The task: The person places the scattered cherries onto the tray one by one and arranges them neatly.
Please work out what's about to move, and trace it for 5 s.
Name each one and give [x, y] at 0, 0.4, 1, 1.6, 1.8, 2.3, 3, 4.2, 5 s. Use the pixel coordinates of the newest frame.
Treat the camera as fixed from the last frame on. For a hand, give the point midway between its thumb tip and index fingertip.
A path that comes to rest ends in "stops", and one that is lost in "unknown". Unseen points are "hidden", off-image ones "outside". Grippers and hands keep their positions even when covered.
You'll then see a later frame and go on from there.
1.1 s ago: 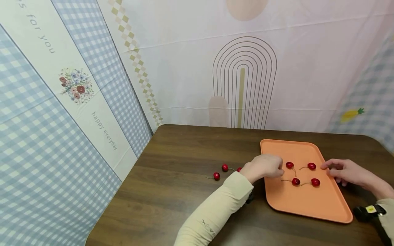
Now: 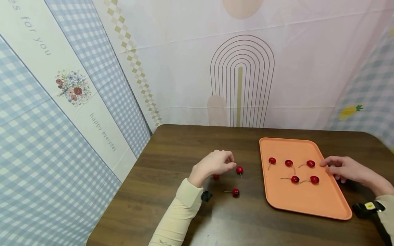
red cherry with stem: [216, 176] [216, 176] [216, 176] [216, 175] [222, 172] [237, 170] [263, 171] [274, 176] [273, 175]
left hand: [235, 165] [220, 170] [212, 177] [210, 176] [215, 174] [230, 172] [256, 173] [272, 178] [250, 166]

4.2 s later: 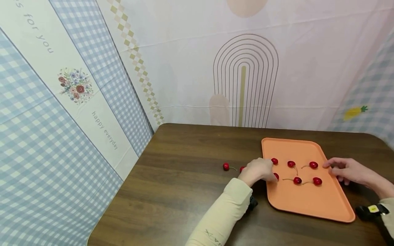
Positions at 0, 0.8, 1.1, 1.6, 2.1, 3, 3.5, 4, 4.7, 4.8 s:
red cherry with stem: [226, 167] hidden hidden hidden [228, 168] [256, 175] [272, 187] [275, 194] stops
left hand: [274, 179] [252, 167] [242, 164] [235, 167] [236, 163] [267, 173] [284, 185] [287, 193] [271, 184] [267, 182]

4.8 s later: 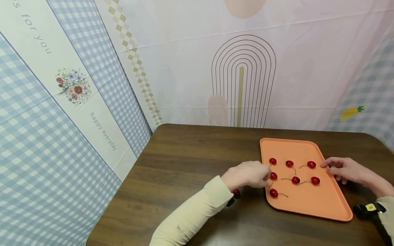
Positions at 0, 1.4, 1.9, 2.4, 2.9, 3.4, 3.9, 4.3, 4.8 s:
red cherry with stem: [236, 193] [236, 191] [233, 188] [241, 180] [270, 176] [295, 186] [298, 195] stops
left hand: [266, 182] [222, 193] [221, 194] [229, 188] [259, 184] [281, 189] [287, 192] [286, 188] [277, 173]

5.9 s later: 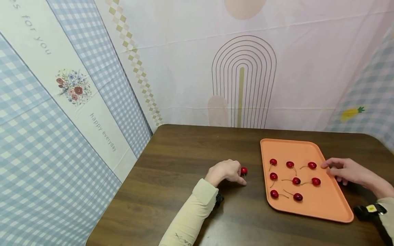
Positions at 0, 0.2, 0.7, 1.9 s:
red cherry with stem: [244, 171] [244, 169] [247, 168] [295, 171]
left hand: [241, 181] [242, 180] [244, 177] [279, 174]

